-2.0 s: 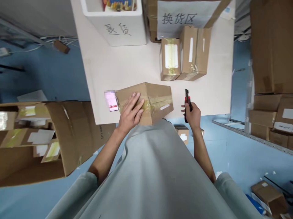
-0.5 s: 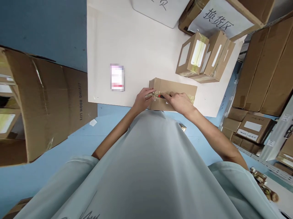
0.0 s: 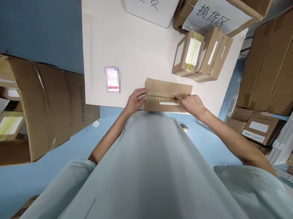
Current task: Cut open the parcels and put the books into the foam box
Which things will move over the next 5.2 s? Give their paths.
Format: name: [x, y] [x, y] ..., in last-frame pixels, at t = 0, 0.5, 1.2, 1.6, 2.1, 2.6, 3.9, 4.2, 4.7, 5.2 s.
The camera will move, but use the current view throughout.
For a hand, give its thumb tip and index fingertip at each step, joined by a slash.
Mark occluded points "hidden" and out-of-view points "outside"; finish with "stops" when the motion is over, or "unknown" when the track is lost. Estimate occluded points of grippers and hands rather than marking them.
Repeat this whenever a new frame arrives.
larger taped cardboard parcel: [168, 96] [168, 96] [159, 97] [154, 96] [169, 94] [166, 93] stops
red and black utility knife: [178, 98] [195, 100] [184, 100] [183, 99] [192, 96] [167, 105] [151, 120] [186, 113] [193, 103] [189, 100]
left hand: [148, 98]/[148, 91] [152, 96]/[147, 90] [147, 96]/[140, 81] [139, 93]/[135, 79] [149, 93]/[151, 80] [158, 78]/[159, 73] [156, 77]/[158, 74] [164, 79]/[167, 72] [186, 97]/[185, 95] [184, 98]/[185, 96]
right hand: [183, 100]/[177, 97] [197, 101]/[193, 100] [184, 99]/[180, 99] [180, 98]/[177, 98] [188, 97]/[188, 94] [164, 107]/[168, 99] [152, 127]/[153, 115] [183, 117]/[183, 108] [192, 107]/[189, 100] [188, 105]/[188, 97]

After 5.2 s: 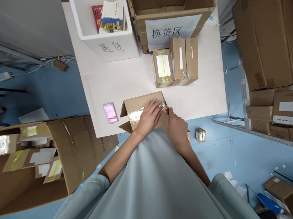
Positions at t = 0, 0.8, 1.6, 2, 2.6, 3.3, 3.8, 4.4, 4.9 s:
larger taped cardboard parcel: [144, 112] [147, 113] [149, 113] [148, 114] [167, 108] [158, 110] [146, 109] stops
red and black utility knife: [168, 111] [170, 116] [193, 107] stops
left hand: [162, 112]/[165, 108] [159, 115]/[167, 111] [135, 116]/[125, 107] [130, 117]/[112, 113] [106, 115]/[113, 110] [130, 108]/[135, 110] [124, 114]/[127, 117] [134, 132]/[121, 123] [147, 124]/[146, 121]
right hand: [170, 117]/[170, 108] [172, 128]/[173, 118] [185, 109]/[189, 106] [179, 112]/[181, 107] [185, 104]/[183, 99] [181, 103]/[180, 101] [170, 103]/[170, 96] [162, 81]/[166, 78] [157, 104]/[154, 100]

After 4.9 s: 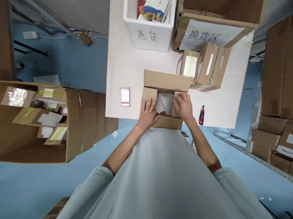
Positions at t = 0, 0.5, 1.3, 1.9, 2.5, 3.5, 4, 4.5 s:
larger taped cardboard parcel: [165, 102] [162, 102] [164, 101] [164, 101] [162, 101] [159, 106] stops
tan book with colorful semicircles: hidden hidden hidden hidden hidden [177, 103] [219, 94] [176, 102]
white foam wrapping sheet: [165, 103] [165, 103] [165, 103] [163, 102] [164, 102] [162, 97] [157, 102] [154, 108]
left hand: [159, 117]/[158, 113] [138, 112]/[134, 105] [142, 103]/[137, 96] [157, 103]/[157, 95] [157, 102]/[158, 100] [141, 96]/[152, 91] [151, 99]/[152, 101] [153, 99]/[149, 86]
right hand: [175, 101]/[173, 96] [183, 116]/[187, 110] [180, 119]/[184, 100] [179, 115]/[179, 93] [178, 112]/[179, 92] [184, 105]/[180, 105] [243, 121]/[243, 120] [185, 107]/[189, 111]

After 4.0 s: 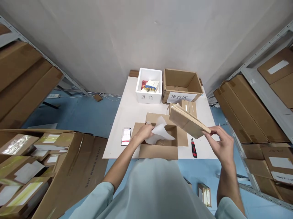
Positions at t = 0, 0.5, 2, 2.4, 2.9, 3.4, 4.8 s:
tan book with colorful semicircles: [189, 121] [170, 131] [169, 129] [169, 126] [168, 122] [170, 118] [157, 117]
white foam wrapping sheet: [158, 131] [158, 136] [160, 139] stops
left hand: [153, 132]/[154, 134] [154, 132]/[151, 124] [162, 129]/[160, 125] [165, 127]/[166, 126] [159, 124]/[152, 115] [162, 123]/[159, 118] [150, 118]/[149, 115]
right hand: [202, 131]/[203, 132] [176, 132]/[180, 136] [177, 127]/[175, 124] [174, 127]/[175, 117] [177, 126]/[175, 123] [178, 122]/[177, 123] [164, 117]/[164, 117]

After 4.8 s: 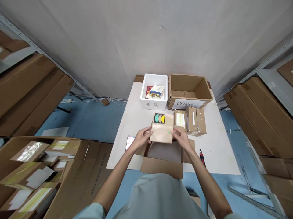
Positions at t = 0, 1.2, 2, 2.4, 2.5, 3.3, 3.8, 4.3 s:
larger taped cardboard parcel: [164, 155] [164, 155] [164, 155] [164, 155] [165, 149] [167, 159] outside outside
tan book with colorful semicircles: [162, 128] [153, 94] [155, 101] stops
white foam wrapping sheet: [165, 152] [165, 152] [165, 152] [165, 152] [165, 152] [165, 161] outside outside
left hand: [155, 131]/[154, 126] [157, 105]/[161, 100] [159, 113]/[161, 108] [146, 139]/[140, 132] [142, 146]/[136, 141] [149, 155]/[151, 152] [205, 218]/[203, 205] outside
right hand: [170, 131]/[170, 128] [188, 102]/[188, 98] [192, 112]/[189, 109] [199, 144]/[199, 140] [200, 153]/[197, 151] [184, 180]/[186, 173] outside outside

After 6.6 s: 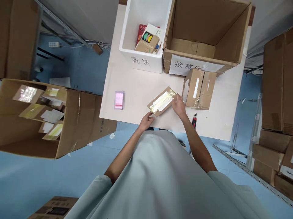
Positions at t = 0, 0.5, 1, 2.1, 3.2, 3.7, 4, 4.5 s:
small taped cardboard parcel with white labels: [163, 102] [157, 109] [153, 110] [153, 104] [154, 109] [154, 109] [154, 110] [157, 110]
left hand: [155, 118]/[153, 110] [142, 120]/[142, 108] [136, 115]/[138, 110] [136, 113]/[138, 105] [136, 116]/[138, 105] [140, 113]/[141, 109] [140, 110]/[142, 108] [140, 113]/[143, 112]
right hand: [172, 98]/[175, 93] [164, 120]/[170, 112] [159, 118]/[160, 115] [157, 110]/[161, 108] [167, 114]/[168, 111] unknown

